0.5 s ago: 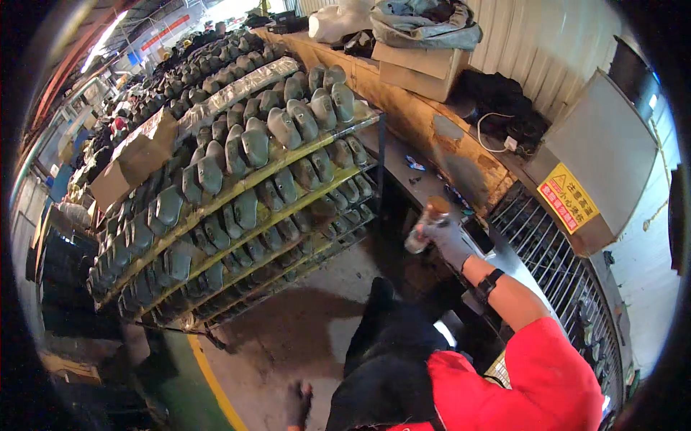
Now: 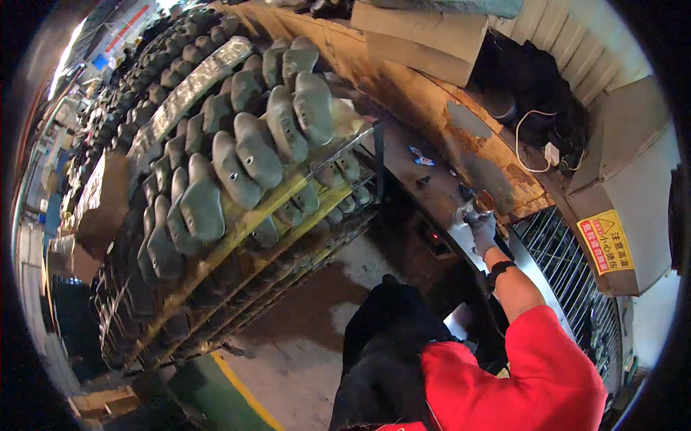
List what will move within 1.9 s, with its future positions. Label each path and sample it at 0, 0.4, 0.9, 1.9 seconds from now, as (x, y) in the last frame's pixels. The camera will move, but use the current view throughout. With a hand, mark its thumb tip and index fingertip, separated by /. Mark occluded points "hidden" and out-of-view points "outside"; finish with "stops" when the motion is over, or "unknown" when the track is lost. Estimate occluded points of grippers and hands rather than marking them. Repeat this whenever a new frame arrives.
left hand: (312, 389)/(316, 388) (268, 320)/(274, 316) (293, 286)/(300, 286) (351, 342)/(354, 336)
right hand: (465, 209)/(473, 201) (479, 257)/(480, 256) (377, 426)/(378, 429) outside

